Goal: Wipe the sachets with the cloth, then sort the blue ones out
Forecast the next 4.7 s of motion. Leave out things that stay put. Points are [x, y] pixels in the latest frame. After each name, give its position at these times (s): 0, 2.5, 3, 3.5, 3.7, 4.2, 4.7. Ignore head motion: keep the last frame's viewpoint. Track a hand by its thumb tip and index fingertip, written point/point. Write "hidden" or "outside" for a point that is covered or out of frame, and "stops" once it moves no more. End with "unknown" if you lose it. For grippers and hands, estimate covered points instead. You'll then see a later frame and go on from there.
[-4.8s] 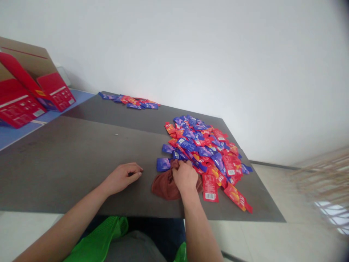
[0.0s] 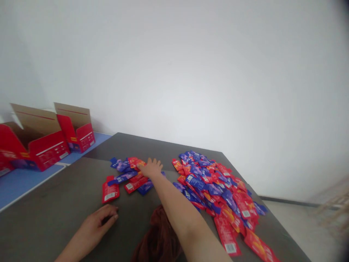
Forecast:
brown cloth: [159, 239] [159, 249] [159, 251] [164, 250] [166, 253] [175, 244] [166, 240]
blue sachet: [124, 177] [119, 173] [117, 167] [128, 187] [134, 200] [140, 227] [137, 237]
left hand: [118, 214]/[117, 219] [111, 180]/[110, 178] [112, 170]/[108, 172] unknown
right hand: [134, 165]/[148, 160] [169, 255]/[159, 238] outside/[161, 235] outside/[162, 233] [170, 260]/[171, 246] [164, 228]/[160, 226] [146, 241]/[149, 224]

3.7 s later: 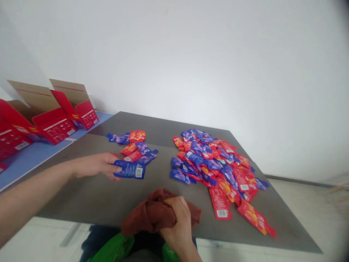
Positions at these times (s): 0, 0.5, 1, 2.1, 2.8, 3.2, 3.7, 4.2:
brown cloth: [158, 213] [169, 207] [161, 203] [183, 201] [181, 200] [178, 200] [177, 200] [173, 200]
blue sachet: [130, 170] [137, 192] [135, 199] [156, 192] [154, 193] [151, 194] [152, 196] [148, 199]
left hand: [122, 172]/[123, 175] [142, 194]/[137, 199] [141, 194]/[136, 200] [142, 193]/[133, 201] [141, 192]/[133, 199] [142, 194]/[138, 200] [145, 198]/[135, 203] [143, 198]/[134, 206]
right hand: [161, 217]/[162, 207] [159, 194]/[156, 192] [143, 203]/[145, 190] [164, 195]/[165, 194] [171, 194]/[175, 192] [165, 196]/[170, 192] [166, 195]/[171, 194] [161, 196]/[163, 195]

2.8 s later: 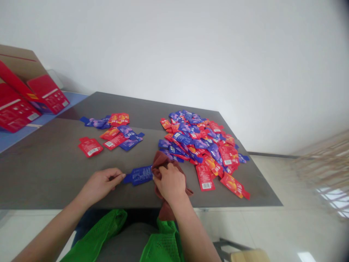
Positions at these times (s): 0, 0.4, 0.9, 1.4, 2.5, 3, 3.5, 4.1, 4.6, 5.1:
brown cloth: [168, 179] [165, 179] [164, 179] [160, 180] [168, 182] [155, 178] [159, 179] [180, 182] stops
blue sachet: [140, 175] [137, 177] [138, 178] [133, 181] [137, 179] [128, 182] [130, 181] [140, 181] stops
left hand: [125, 175]/[119, 183] [127, 177]/[123, 183] [130, 180]/[120, 187] [128, 181]/[119, 189] [127, 181]/[118, 189] [127, 180]/[120, 188] [127, 180]/[120, 187] [124, 184]/[120, 188] [105, 189]/[112, 183] [122, 193]/[127, 187]
right hand: [157, 175]/[162, 173] [152, 177]/[157, 172] [153, 176]/[158, 175] [148, 178]/[149, 176] [152, 173]/[155, 173] [139, 181]/[143, 177] [143, 181]/[146, 178] [173, 179]/[175, 179] stops

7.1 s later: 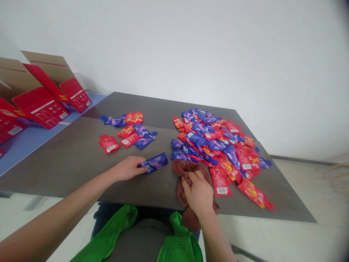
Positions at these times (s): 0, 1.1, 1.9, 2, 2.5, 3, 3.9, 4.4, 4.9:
brown cloth: [193, 183] [178, 180] [180, 182] [180, 180] [169, 180] [172, 181] [182, 180] [185, 183] [191, 185]
blue sachet: [155, 163] [147, 176] [149, 174] [148, 175] [142, 179] [144, 177] [150, 173] [150, 173] [149, 162]
left hand: [149, 169]/[144, 172] [141, 176]/[136, 183] [141, 177]/[135, 183] [140, 176]/[135, 183] [141, 176]/[133, 183] [140, 176]/[133, 183] [141, 174]/[132, 182] [141, 174]/[132, 182] [146, 153]/[135, 157]
right hand: [186, 178]/[187, 179] [157, 169]/[159, 166] [168, 169]/[169, 169] [161, 172]/[161, 168] [155, 176]/[154, 173] [159, 175]/[158, 171] [166, 170]/[167, 170] [173, 175]/[173, 173] [176, 186]/[176, 177]

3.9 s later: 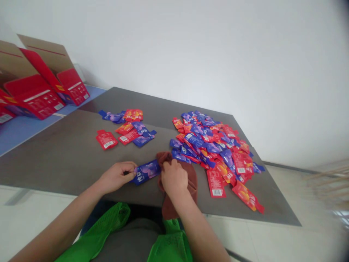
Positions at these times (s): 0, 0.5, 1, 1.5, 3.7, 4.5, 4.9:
brown cloth: [178, 180] [181, 183] [186, 185] [184, 183] hidden [188, 185] [186, 190]
blue sachet: [147, 172] [146, 172] [146, 160] hidden hidden hidden hidden
blue sachet: [110, 116] [110, 116] [110, 116] hidden [111, 119] [117, 124] [152, 177]
left hand: [137, 172]/[128, 180] [137, 172]/[128, 180] [144, 151]/[132, 155] unknown
right hand: [163, 169]/[163, 169] [169, 175]/[170, 173] [172, 186]/[172, 177] [170, 187]/[171, 179] unknown

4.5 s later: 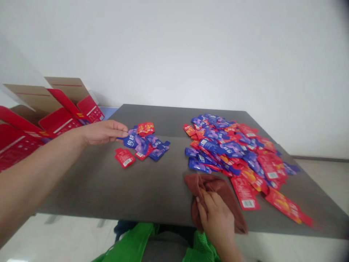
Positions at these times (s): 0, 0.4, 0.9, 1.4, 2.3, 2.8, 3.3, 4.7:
brown cloth: [215, 198] [215, 206] [222, 198] [217, 198] [216, 203] [206, 204] [191, 204] [191, 203]
blue sachet: [135, 143] [175, 191] [173, 189] [174, 192] [171, 195] [167, 195] [158, 190] [163, 193]
left hand: [131, 136]/[124, 140] [167, 187]/[160, 189] [166, 187]/[159, 193] stops
right hand: [199, 200]/[199, 189] [211, 194]/[207, 192] [204, 188]/[201, 186] [195, 190]/[190, 182] [192, 196]/[188, 189] [186, 201]/[181, 191] [178, 205]/[172, 196] [175, 204]/[173, 194]

